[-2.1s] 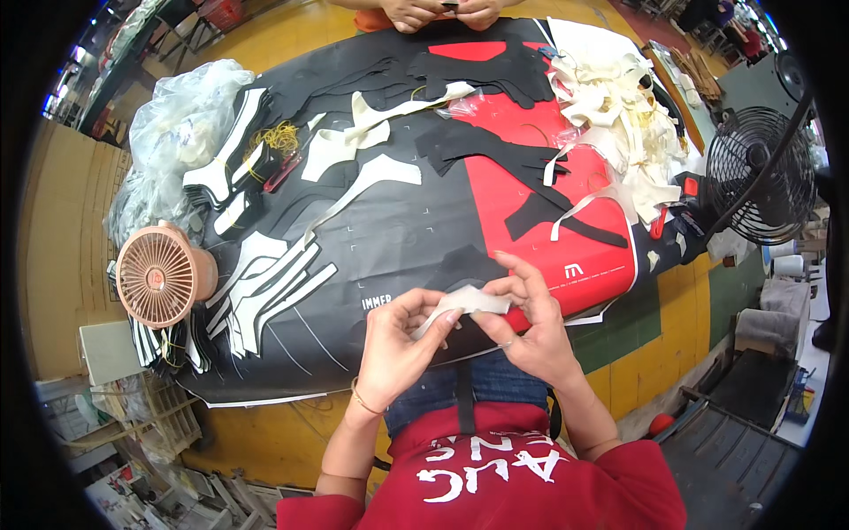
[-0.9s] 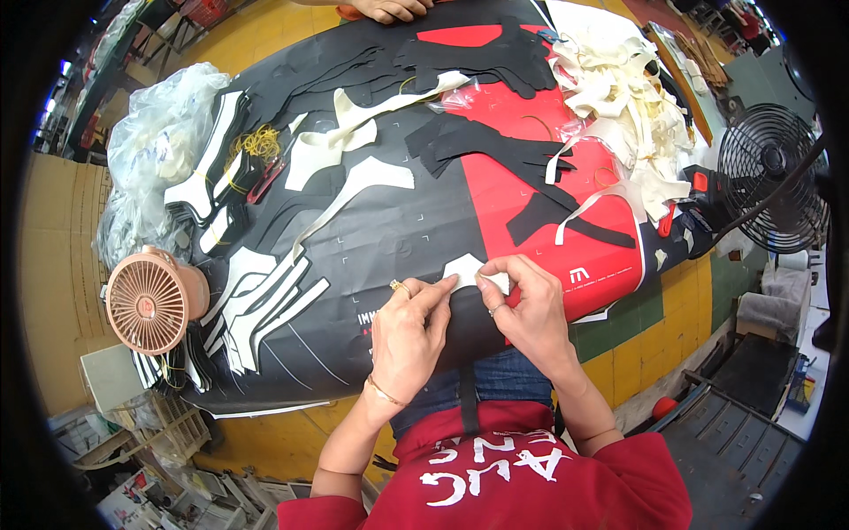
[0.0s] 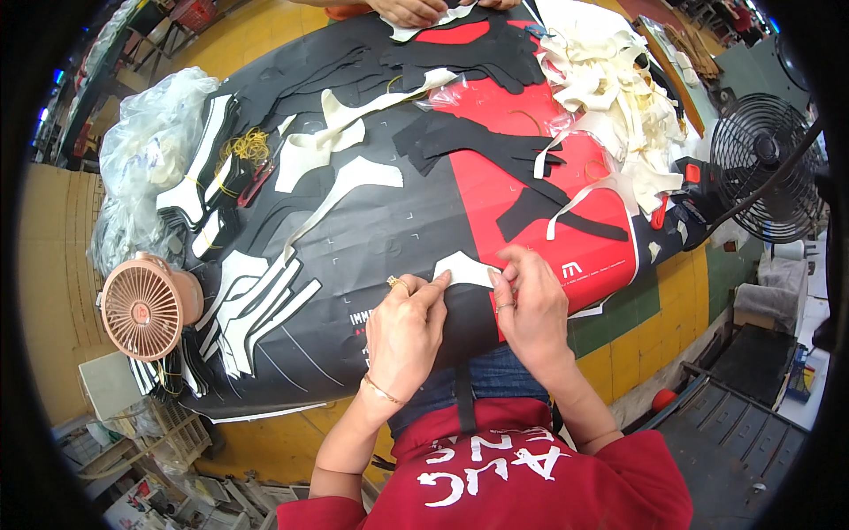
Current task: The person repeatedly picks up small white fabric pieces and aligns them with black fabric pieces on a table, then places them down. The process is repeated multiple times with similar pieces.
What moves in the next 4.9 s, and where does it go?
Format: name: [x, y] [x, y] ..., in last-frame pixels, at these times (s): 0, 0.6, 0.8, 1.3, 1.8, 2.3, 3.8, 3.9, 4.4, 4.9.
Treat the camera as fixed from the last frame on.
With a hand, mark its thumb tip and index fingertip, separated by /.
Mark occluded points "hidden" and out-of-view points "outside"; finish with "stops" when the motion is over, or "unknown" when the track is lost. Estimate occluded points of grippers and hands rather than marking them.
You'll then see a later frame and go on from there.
white Y-shaped fabric piece: [459, 269] [444, 271] [446, 269] [446, 269] [457, 268] [457, 267] [456, 267] [461, 265] [385, 304] [318, 299]
black Y-shaped fabric piece: [459, 261] [443, 264] [446, 263] [447, 263] [462, 261] [463, 259] [458, 260] [462, 259] [386, 300] [320, 296]
left hand: [438, 297]/[444, 276] [412, 316]/[407, 295] [397, 315]/[392, 306] [401, 312]/[392, 304] [369, 341]/[363, 331] [367, 339]/[365, 343] [358, 351]/[345, 338] [371, 361]/[358, 341] [363, 364]/[312, 332] [356, 342]/[316, 306]
right hand: [497, 276]/[506, 254] [457, 308]/[445, 268] [454, 316]/[441, 276] [451, 317]/[441, 279] [424, 349]/[412, 304] [428, 346]/[415, 303] [435, 339]/[400, 318] [440, 341]/[399, 316] [365, 376]/[338, 341] [618, 194]/[628, 184]

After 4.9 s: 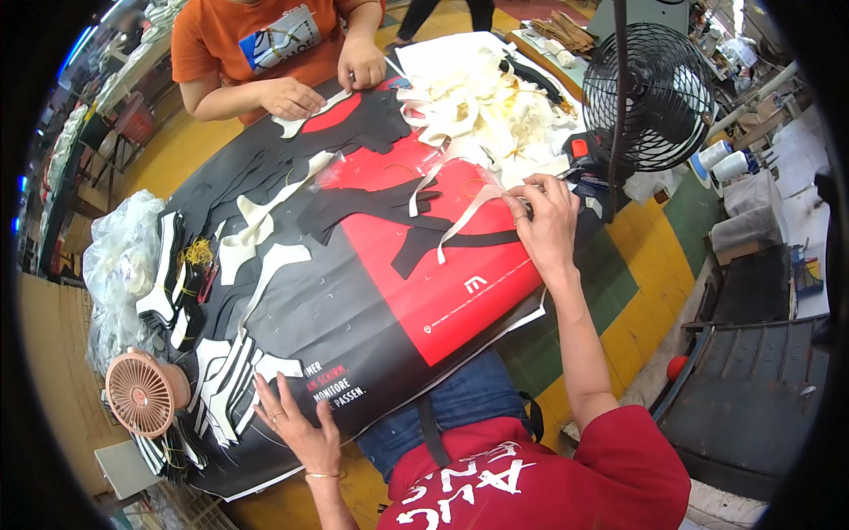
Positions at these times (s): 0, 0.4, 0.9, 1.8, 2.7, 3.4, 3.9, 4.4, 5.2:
white Y-shaped fabric piece: [517, 196] [426, 383] [353, 392] [332, 384] [428, 413] [395, 326] [390, 305] [389, 306] [396, 306]
black Y-shaped fabric piece: hidden hidden [242, 279] [236, 279] [416, 296] [393, 304] stops
left hand: [319, 399]/[276, 373] [438, 386]/[420, 362] [348, 401]/[347, 397] [336, 387]/[334, 381] [434, 417]/[431, 398] [387, 351]/[375, 326] [382, 330]/[382, 317] stops
right hand: [509, 201]/[517, 187] [437, 395]/[436, 376] [295, 269]/[300, 255] [256, 281]/[262, 259] [442, 305]/[443, 281] [409, 328]/[418, 306] [409, 305]/[421, 292] [407, 307]/[419, 292] [432, 306]/[440, 276]

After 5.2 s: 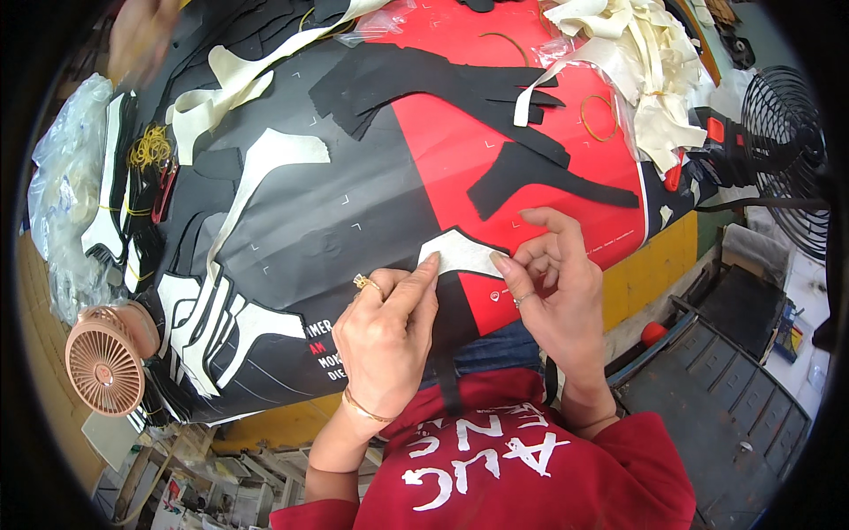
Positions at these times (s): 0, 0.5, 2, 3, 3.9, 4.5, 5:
white Y-shaped fabric piece: [456, 252] [445, 245] [444, 253] [447, 275] [446, 275] [464, 266] [409, 311]
black Y-shaped fabric piece: [456, 244] [446, 237] [445, 242] [450, 266] [447, 266] [463, 257] [408, 304]
left hand: [428, 283]/[430, 261] [432, 279]/[430, 253] [378, 327]/[369, 315] [340, 329]/[325, 319] [329, 336]/[311, 327] [310, 378]/[300, 351] [376, 336]/[364, 326]
right hand: [503, 258]/[524, 219] [459, 297]/[447, 262] [464, 294]/[400, 281] [410, 343]/[393, 299] [412, 338]/[389, 299] [414, 338]/[397, 298] [429, 307]/[421, 287]

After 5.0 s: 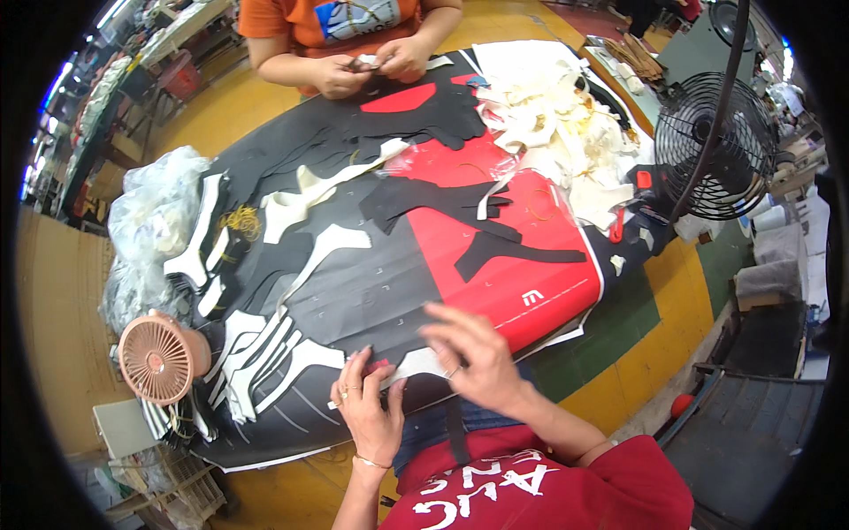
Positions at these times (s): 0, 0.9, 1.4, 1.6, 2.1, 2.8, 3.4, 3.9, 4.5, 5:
white Y-shaped fabric piece: [422, 362] [302, 366] stops
black Y-shaped fabric piece: [422, 356] [302, 362] stops
white Y-shaped fabric piece: [337, 237] [337, 237] [337, 237] [337, 237] [368, 264] [442, 323] [443, 309] [444, 310] [447, 310] [439, 302]
black Y-shaped fabric piece: [288, 252] [275, 255] [443, 309] [439, 305] [441, 311] [441, 311] [441, 311] [441, 311] [449, 311] [442, 301]
left hand: [396, 385]/[387, 373] [365, 381]/[353, 368] [408, 399]/[404, 391] [452, 372]/[433, 337] [456, 379]/[426, 343] [423, 342]/[419, 332] [426, 335]/[429, 321] stops
right hand: [434, 345]/[427, 329] [286, 264]/[291, 245] [454, 315]/[470, 290] [445, 286]/[458, 251] [366, 270]/[370, 260] [460, 324]/[472, 313] [462, 311]/[478, 297] [460, 313]/[477, 294] [476, 320]/[491, 296] [443, 354]/[444, 316]

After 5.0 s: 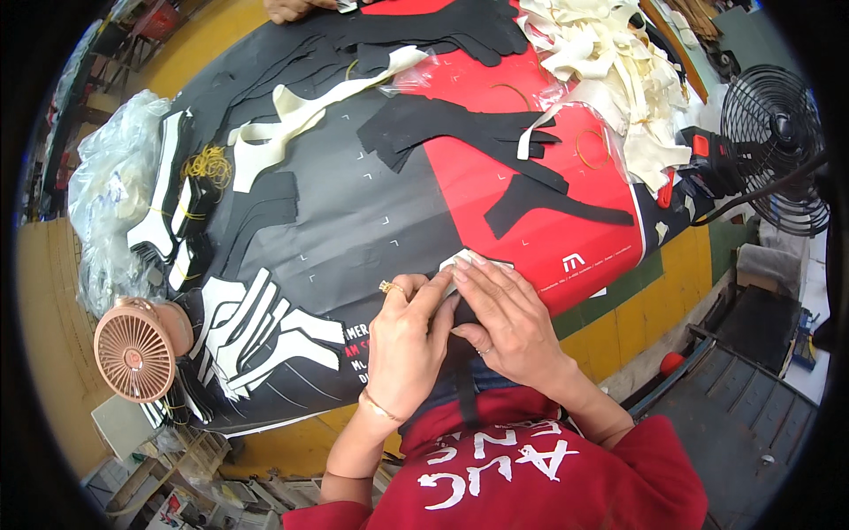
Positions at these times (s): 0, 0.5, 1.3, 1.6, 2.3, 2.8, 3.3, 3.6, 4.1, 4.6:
left hand: [446, 303]/[446, 275] [411, 322]/[406, 307] [389, 347]/[380, 328] [385, 346]/[373, 333] [383, 347]/[359, 327] [370, 360]/[350, 341] [379, 357]/[357, 344] [370, 353]/[354, 356] [377, 357]/[365, 360] [362, 377]/[359, 360]
right hand: [462, 323]/[466, 278] [455, 328]/[441, 284] [440, 346]/[426, 304] [444, 340]/[424, 302] [415, 374]/[395, 326] stops

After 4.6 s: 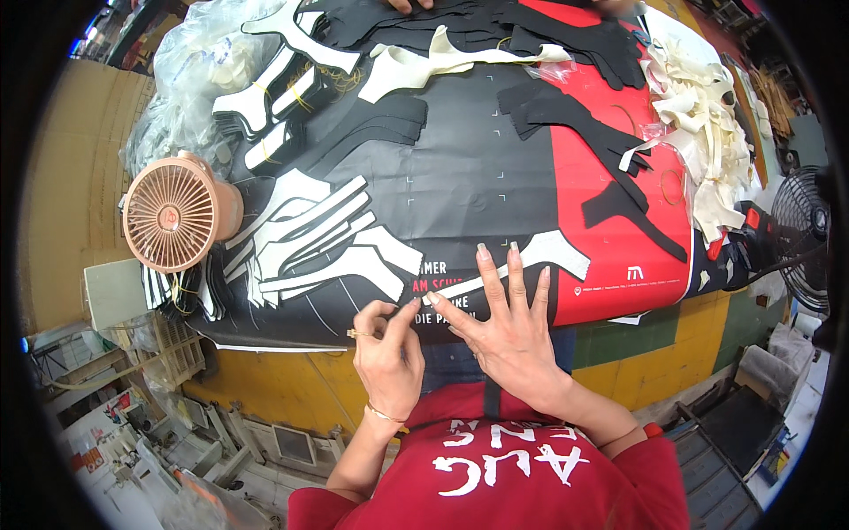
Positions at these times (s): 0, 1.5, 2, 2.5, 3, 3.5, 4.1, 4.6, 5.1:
white Y-shaped fabric piece: [552, 249] [379, 279] [369, 270] stops
black Y-shaped fabric piece: [552, 244] [382, 274] [371, 266] stops
black Y-shaped fabric piece: [395, 114] [382, 110] [538, 228] [532, 228] [548, 236] stops
white Y-shaped fabric piece: hidden hidden [699, 158] [686, 143] [612, 350] [521, 284] [564, 348] [558, 241] [554, 233]
left hand: [405, 323]/[414, 302] [383, 297]/[366, 272] [525, 319]/[526, 264] [511, 309]/[519, 259] [545, 311]/[562, 299] [503, 292]/[505, 289] [522, 337]/[531, 327] [510, 263]/[522, 240] [508, 273]/[533, 243]
right hand: [468, 329]/[435, 297] [393, 127]/[402, 116] [601, 250]/[614, 234] [668, 142]/[678, 141] [597, 329]/[624, 325] [713, 226]/[733, 212] [563, 334]/[570, 323] [564, 252]/[578, 236] [563, 249]/[570, 248]

